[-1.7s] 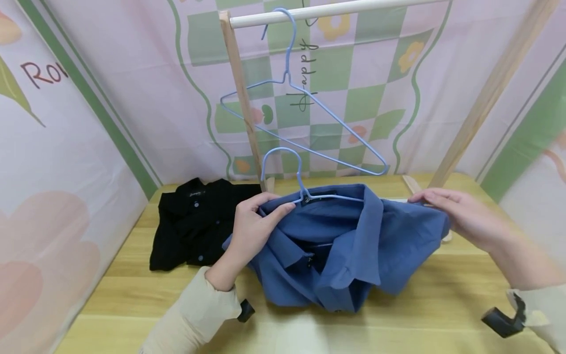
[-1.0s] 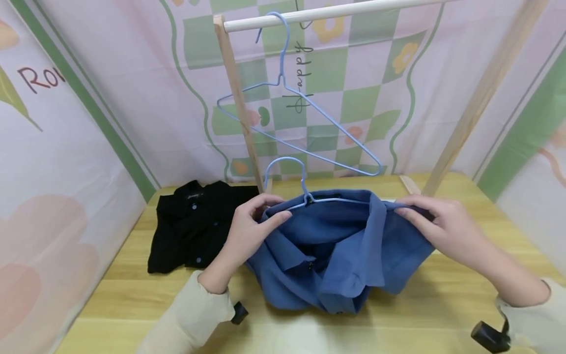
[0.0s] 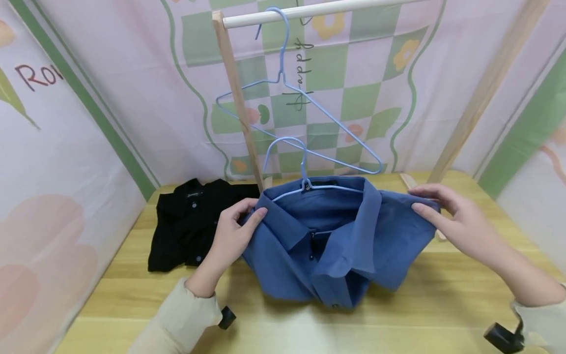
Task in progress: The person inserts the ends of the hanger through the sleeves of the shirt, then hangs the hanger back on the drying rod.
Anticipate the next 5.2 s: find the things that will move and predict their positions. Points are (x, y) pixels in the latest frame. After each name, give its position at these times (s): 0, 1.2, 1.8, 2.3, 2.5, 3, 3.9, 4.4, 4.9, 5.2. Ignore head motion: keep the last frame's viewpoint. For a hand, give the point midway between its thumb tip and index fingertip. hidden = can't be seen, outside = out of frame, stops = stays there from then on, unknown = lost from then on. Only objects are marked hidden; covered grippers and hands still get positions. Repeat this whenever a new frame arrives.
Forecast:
blue collared shirt: (338, 246) (342, 234) (350, 234) (351, 238) (357, 242) (363, 255) (366, 265) (375, 261) (391, 271) (396, 273)
light blue wire hanger: (305, 181) (297, 163) (297, 160) (305, 165) (311, 168) (330, 181) (351, 192) (376, 181) (402, 190) (414, 191)
left hand: (279, 208) (271, 192) (272, 192) (279, 195) (284, 197) (295, 203) (297, 217) (295, 211) (309, 217) (313, 218)
right hand: (421, 199) (458, 210) (475, 194) (459, 199) (460, 189) (420, 204) (415, 211) (439, 201) (463, 207) (473, 210)

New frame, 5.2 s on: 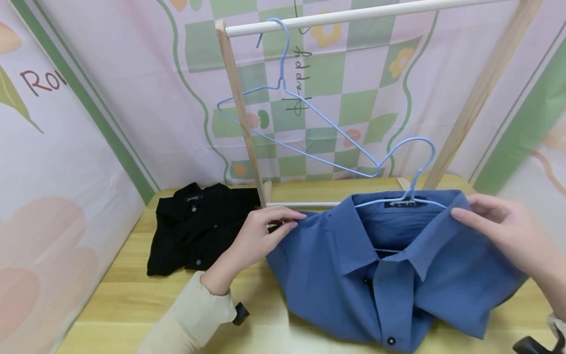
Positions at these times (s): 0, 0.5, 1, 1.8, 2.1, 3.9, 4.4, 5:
blue collared shirt: (394, 273) (405, 265) (416, 255) (423, 224) (429, 209) hidden (439, 183) (439, 184)
light blue wire hanger: (409, 194) (431, 183) (439, 174) (453, 137) (468, 118) hidden (473, 62) (470, 64)
left hand: (312, 220) (286, 192) (256, 154) (260, 147) stops
right hand: (467, 212) (487, 205) (497, 193) (506, 164) (523, 149) unknown

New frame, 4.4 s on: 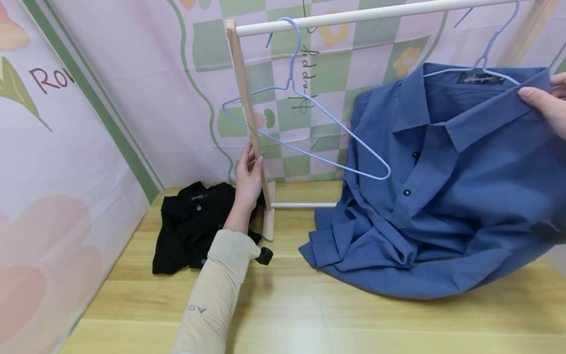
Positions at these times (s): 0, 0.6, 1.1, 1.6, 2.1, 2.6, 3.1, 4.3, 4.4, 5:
left hand: (267, 148) (268, 148) (269, 149) (267, 153) (261, 164) (247, 172) (227, 189) (180, 203) stops
right hand: (546, 83) (543, 75) (542, 83) (501, 115) (460, 145) (417, 168) (379, 190) (277, 216) (274, 213) (267, 206)

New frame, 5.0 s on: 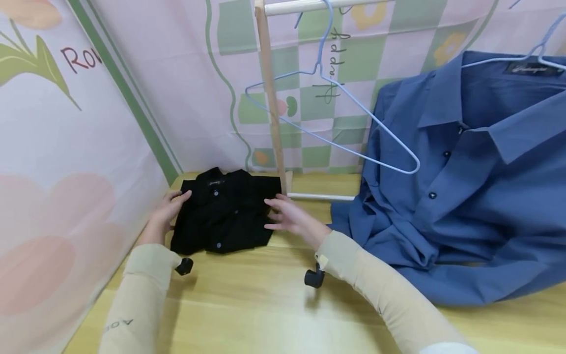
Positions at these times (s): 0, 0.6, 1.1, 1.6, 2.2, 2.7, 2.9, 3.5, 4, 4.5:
black buttoned shirt: (225, 211) (225, 212) (223, 216) (223, 218) stops
left hand: (197, 192) (208, 197) (202, 206) stops
right hand: (284, 198) (272, 206) (274, 206) (267, 211) stops

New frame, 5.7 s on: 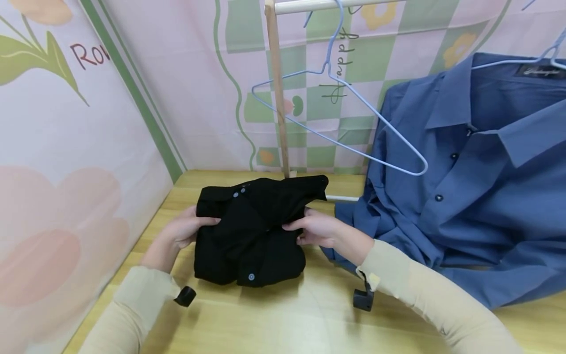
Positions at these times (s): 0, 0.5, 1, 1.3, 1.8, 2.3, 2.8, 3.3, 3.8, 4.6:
black buttoned shirt: (253, 231) (275, 233) (303, 241) (323, 243) (328, 248) (328, 250) (328, 247) (331, 248) (330, 246) (332, 238)
left hand: (234, 218) (253, 220) (278, 225) (294, 229) (299, 231) (292, 229) (276, 208) (284, 206) (288, 200) (286, 194)
right hand: (293, 222) (317, 226) (347, 232) (366, 232) (375, 241) (387, 228) (400, 196) (392, 199) (394, 196) unknown

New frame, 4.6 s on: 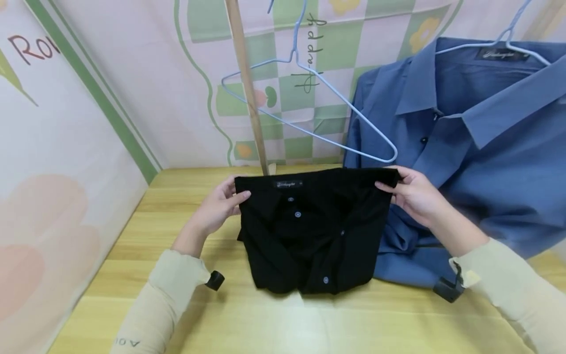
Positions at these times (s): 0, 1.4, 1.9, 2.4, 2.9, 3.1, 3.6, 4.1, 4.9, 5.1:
black buttoned shirt: (312, 230) (314, 241) (314, 242) (314, 243) (314, 243) (314, 243) (313, 241) (301, 221) (313, 240) (310, 240)
left hand: (263, 189) (274, 223) (260, 223) (268, 223) (274, 228) (280, 228) (277, 221) (269, 202) (273, 228) (269, 226)

